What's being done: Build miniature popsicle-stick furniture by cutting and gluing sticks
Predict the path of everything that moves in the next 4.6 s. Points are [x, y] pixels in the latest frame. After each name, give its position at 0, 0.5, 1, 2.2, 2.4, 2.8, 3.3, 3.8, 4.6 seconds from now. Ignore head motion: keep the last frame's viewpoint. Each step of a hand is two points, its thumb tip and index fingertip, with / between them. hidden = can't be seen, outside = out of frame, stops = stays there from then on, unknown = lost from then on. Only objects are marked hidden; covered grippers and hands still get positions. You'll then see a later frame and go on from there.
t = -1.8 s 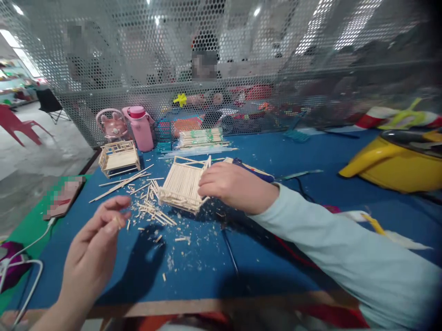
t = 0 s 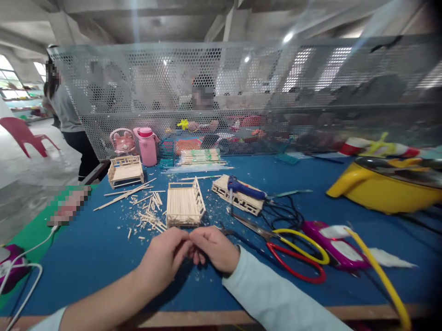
scissors with red and yellow handles: [278, 241] [278, 241] [278, 241] [270, 236] [272, 236] [247, 277] [188, 264] [191, 266] [223, 246]
short wooden stick piece: [187, 231] [190, 229] [194, 226] [195, 232] [192, 234] [189, 229] [181, 220] [187, 230] [192, 243]
left hand: [205, 239]/[210, 247] [215, 232]/[219, 232] [214, 231]/[214, 234] [215, 240]/[214, 246] [210, 237]/[205, 251] [204, 231]/[199, 247] [192, 221]/[193, 238] [200, 230]/[196, 250] [206, 232]/[199, 252]
right hand: [204, 232]/[204, 252] [209, 222]/[207, 235] [207, 228]/[202, 231] [301, 248]/[292, 230] [308, 249]/[289, 226] [244, 265]/[239, 249] [199, 274]/[194, 244] [206, 275]/[196, 253] [210, 245]/[222, 230]

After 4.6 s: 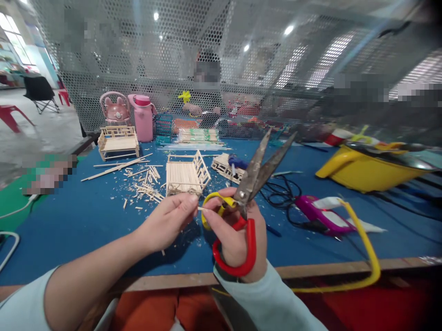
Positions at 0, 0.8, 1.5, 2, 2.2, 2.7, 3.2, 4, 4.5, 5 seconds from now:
scissors with red and yellow handles: [240, 207] [239, 206] [240, 205] [213, 221] [200, 226] [200, 228] [202, 225] [237, 204] [213, 224] [203, 228]
short wooden stick piece: [200, 209] [201, 205] [202, 208] [192, 191] [189, 188] [192, 191] [191, 193] [205, 212] [194, 194] [194, 194]
left hand: [216, 196]/[207, 218] [215, 205]/[211, 217] [219, 213]/[219, 223] [205, 191]/[207, 210] [201, 190]/[204, 209] [204, 194]/[206, 212] [206, 197]/[205, 214] [221, 217]/[217, 222] [205, 192]/[208, 200] [205, 194]/[207, 202]
right hand: [219, 210]/[233, 196] [223, 201]/[231, 190] [224, 203]/[239, 193] [209, 225]/[208, 196] [204, 240]/[196, 195] [206, 242]/[195, 198] [206, 230]/[196, 216] [224, 203]/[231, 192] [220, 224]/[209, 204] [207, 239]/[195, 206]

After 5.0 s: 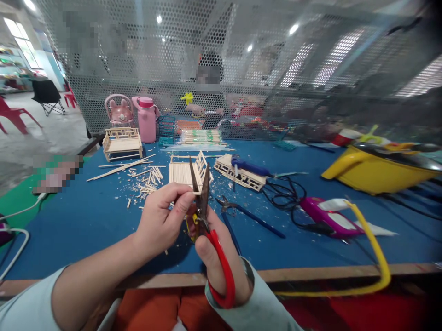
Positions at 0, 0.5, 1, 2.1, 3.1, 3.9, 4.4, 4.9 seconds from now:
scissors with red and yellow handles: [206, 228] [209, 227] [238, 208] [211, 222] [277, 216] [271, 232] [268, 211] [268, 211]
short wooden stick piece: [197, 194] [198, 195] [207, 205] [195, 195] [198, 224] [202, 229] [209, 231] [208, 213]
left hand: [208, 195]/[210, 203] [209, 197]/[211, 204] [224, 215]/[228, 207] [211, 199]/[203, 218] [211, 225]/[200, 238] [214, 229]/[204, 242] [220, 233]/[211, 246] [219, 207]/[211, 217]
right hand: [209, 239]/[198, 206] [214, 222]/[207, 225] [230, 205]/[232, 195] [232, 243]/[207, 224] [294, 222]/[289, 213] [295, 237]/[277, 221] [249, 221]/[239, 213] [222, 214]/[222, 220]

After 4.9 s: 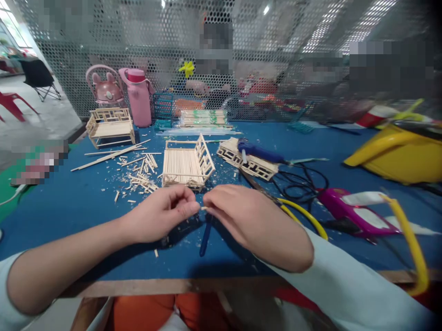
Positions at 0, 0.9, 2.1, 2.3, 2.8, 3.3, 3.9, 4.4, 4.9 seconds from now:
short wooden stick piece: [203, 209] [199, 251] [191, 181] [191, 181] [193, 179] [193, 179] [193, 179] [199, 180] hidden
left hand: [216, 202]/[207, 213] [195, 197]/[194, 182] [207, 188]/[212, 157] [206, 187]/[211, 157] [207, 182]/[210, 163] [204, 180]/[207, 162] [203, 182]/[209, 163] [203, 181]/[208, 158] [203, 182]/[207, 158]
right hand: [220, 210]/[220, 216] [215, 244]/[218, 262] [209, 186]/[206, 190] [208, 183]/[207, 187] [209, 185]/[209, 185] [208, 187]/[201, 179] [210, 185]/[200, 181] [217, 187]/[210, 183] [232, 184]/[231, 182]

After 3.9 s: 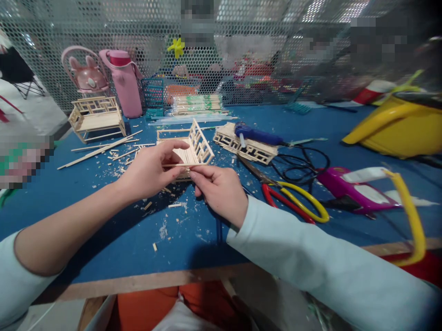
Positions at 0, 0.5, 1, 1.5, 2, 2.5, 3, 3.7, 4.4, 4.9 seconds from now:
unfinished miniature stick bench: [186, 152] [186, 152] [187, 153] [187, 153] [187, 153] [190, 153] [189, 158] [193, 160] stops
blue hot glue gun: [258, 135] [258, 135] [258, 135] [258, 135] [258, 135] [255, 135] [262, 137] [287, 143] [279, 146] [277, 147]
left hand: [199, 172]/[204, 151] [199, 170]/[203, 146] [199, 172]/[202, 147] [199, 171]/[202, 145] [200, 172]/[202, 146] [206, 169]/[205, 143] [207, 160]/[201, 130] [208, 159]/[205, 128] stops
right hand: [206, 174]/[196, 172] [214, 176]/[207, 172] [230, 171]/[228, 169] [218, 176]/[214, 171] [264, 143]/[259, 135] [276, 149]/[265, 138] unknown

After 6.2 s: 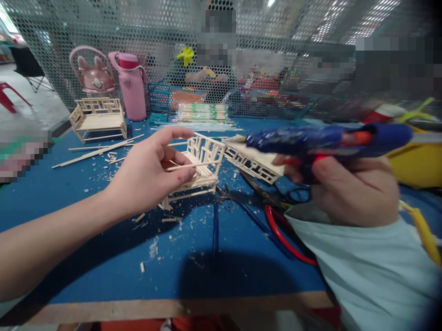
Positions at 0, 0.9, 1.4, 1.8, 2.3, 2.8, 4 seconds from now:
unfinished miniature stick bench: [193, 172] [184, 163] [186, 160] [197, 160] [190, 164] [189, 165] [183, 171]
blue hot glue gun: [325, 143] [272, 149] hidden hidden hidden hidden hidden
left hand: [210, 176]/[209, 141] [207, 152]/[198, 130] [201, 142]/[187, 130] [190, 151]/[185, 141] [192, 169]/[195, 158] [186, 164]/[197, 166] [193, 185]/[202, 190]
right hand: [319, 156]/[297, 163] [221, 177]/[223, 164] [233, 133]/[222, 138] [223, 127]/[214, 135] [209, 126]/[198, 136] [205, 127]/[195, 136] [219, 169]/[212, 155]

